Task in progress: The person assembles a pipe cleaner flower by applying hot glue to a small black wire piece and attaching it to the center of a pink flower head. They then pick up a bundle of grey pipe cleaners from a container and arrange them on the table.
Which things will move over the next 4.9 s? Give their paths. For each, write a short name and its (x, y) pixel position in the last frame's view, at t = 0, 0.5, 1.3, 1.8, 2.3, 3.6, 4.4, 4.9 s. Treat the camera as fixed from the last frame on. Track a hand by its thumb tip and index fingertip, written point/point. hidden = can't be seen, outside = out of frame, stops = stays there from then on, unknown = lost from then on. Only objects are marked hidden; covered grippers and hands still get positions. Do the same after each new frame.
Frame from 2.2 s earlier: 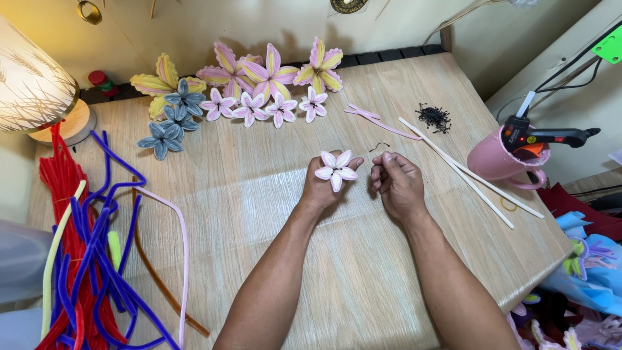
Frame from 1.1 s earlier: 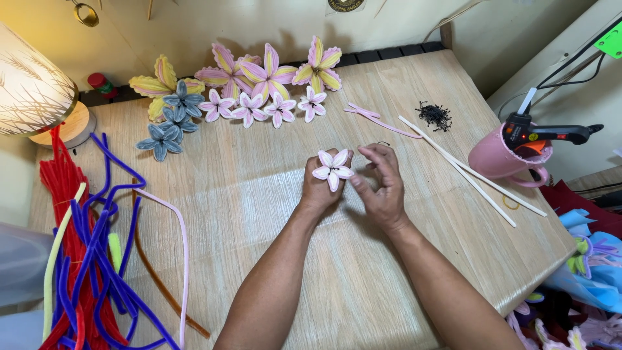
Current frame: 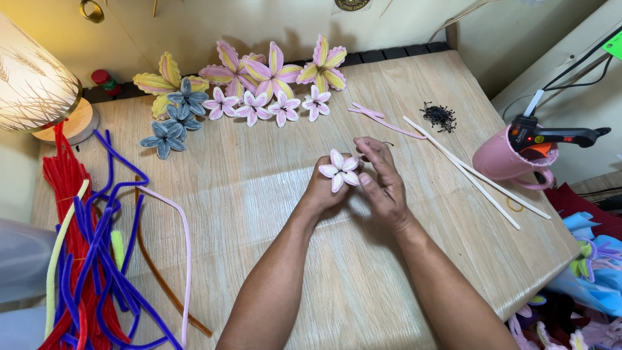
small pale pink pipe cleaner flower: (340, 171) (344, 175) (345, 176) (344, 169) (340, 169) (332, 164) (352, 153) (366, 157)
left hand: (359, 173)/(350, 178) (356, 176)/(348, 180) (354, 176)/(346, 178) (359, 172)/(346, 177) (357, 172)/(345, 177) (354, 147)/(346, 170) (355, 164)/(352, 156) (366, 162)/(369, 164)
right hand: (360, 178)/(356, 142) (349, 190)/(341, 153) (350, 191)/(341, 151) (329, 176)/(355, 145) (320, 178)/(348, 145) (380, 151)/(361, 155) (370, 156)/(366, 155) (386, 146)/(377, 143)

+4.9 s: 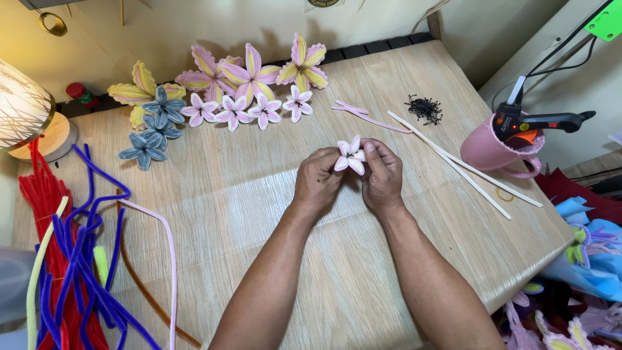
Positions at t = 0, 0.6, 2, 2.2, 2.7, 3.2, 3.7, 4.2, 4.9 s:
small pale pink pipe cleaner flower: (350, 156) (343, 153) (339, 152) (340, 153) (335, 150) stops
left hand: (349, 160)/(352, 162) (328, 149)/(330, 136) (327, 156)/(328, 140) (331, 159)/(331, 144) (330, 155)/(327, 144) stops
right hand: (369, 143)/(360, 140) (353, 150)/(352, 138) (349, 150)/(348, 139) (349, 151)/(348, 142) (343, 155)/(342, 141) (338, 157)/(340, 150) (336, 157)/(337, 149) stops

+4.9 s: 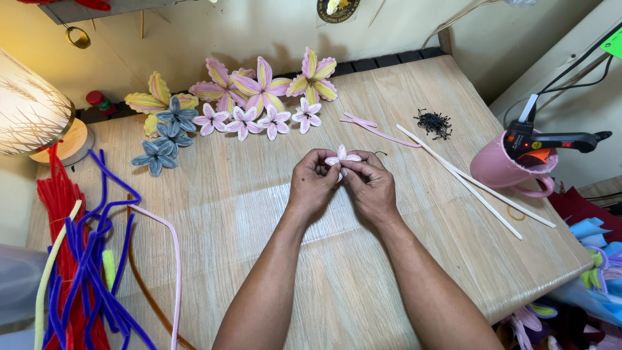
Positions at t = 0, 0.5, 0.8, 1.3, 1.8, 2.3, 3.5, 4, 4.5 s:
small pale pink pipe cleaner flower: (341, 159) (342, 159) (342, 159) (345, 161) (311, 131) (285, 87) (288, 100) stops
left hand: (338, 166)/(336, 157) (339, 166)/(336, 156) (338, 166)/(336, 156) (335, 160)/(336, 154) (299, 136)/(301, 134) (271, 88)/(273, 81) (263, 115)/(274, 114) unknown
right hand: (343, 170)/(342, 161) (344, 169)/(343, 161) (344, 170)/(343, 160) (358, 160)/(357, 149) (362, 159)/(364, 145) (356, 161)/(355, 150) (353, 164)/(354, 158) (358, 158)/(352, 166) (358, 161)/(355, 167)

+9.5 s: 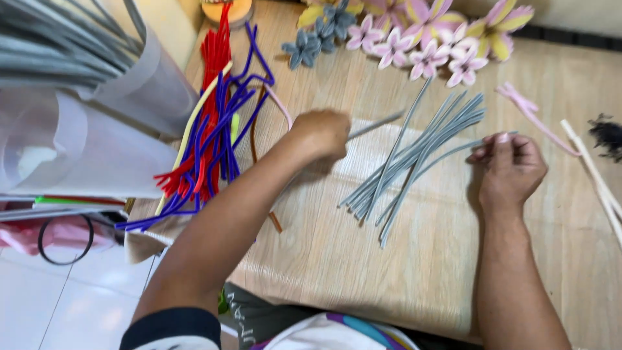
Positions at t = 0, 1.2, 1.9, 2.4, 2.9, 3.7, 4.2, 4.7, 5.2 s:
bundle of grey pipe cleaners: (413, 156) (405, 146) (483, 181) (501, 190) (536, 196) (474, 112) (453, 170) (396, 103) (352, 95)
left hand: (334, 148)/(338, 148) (402, 151)/(406, 139) (458, 184)/(440, 168) (421, 178)/(440, 174) (510, 196)/(506, 185) (407, 163)/(415, 146) (392, 188)/(400, 183) (337, 131)/(358, 113) (313, 137)/(310, 118)
right hand: (502, 134)/(500, 142) (496, 144)/(502, 141) (511, 194)/(517, 176) (571, 213)/(573, 213) (572, 210)/(567, 203) (478, 184)/(500, 144) (559, 123)/(543, 119) outside (527, 223)/(519, 218)

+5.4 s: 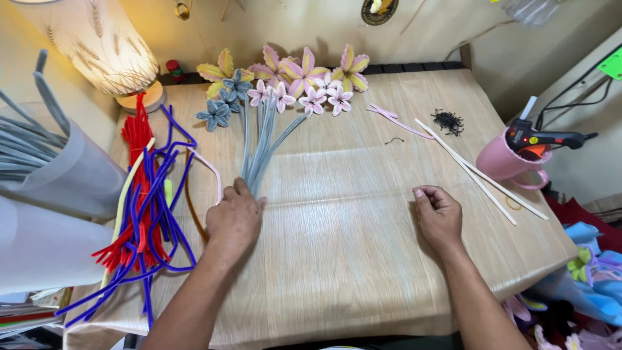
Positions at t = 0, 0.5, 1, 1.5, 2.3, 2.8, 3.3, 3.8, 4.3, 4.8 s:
bundle of grey pipe cleaners: (255, 170) (256, 165) (329, 152) (353, 200) (342, 205) (344, 203) (348, 196) stops
left hand: (264, 201)/(236, 183) (251, 180)/(242, 161) (323, 191)/(325, 170) (345, 217)/(339, 227) (364, 168)/(365, 175) (363, 162)/(362, 167) (364, 156)/(362, 161) (366, 159)/(362, 164) (367, 156)/(367, 166) (367, 155)/(369, 166)
right hand: (419, 192)/(414, 190) (420, 193)/(415, 194) (359, 186)/(353, 162) (382, 140)/(371, 150) (383, 139)/(397, 120) (390, 141)/(383, 133) (378, 142)/(376, 131) (373, 142)/(372, 133) (366, 143)/(365, 144) (373, 138)/(373, 141)

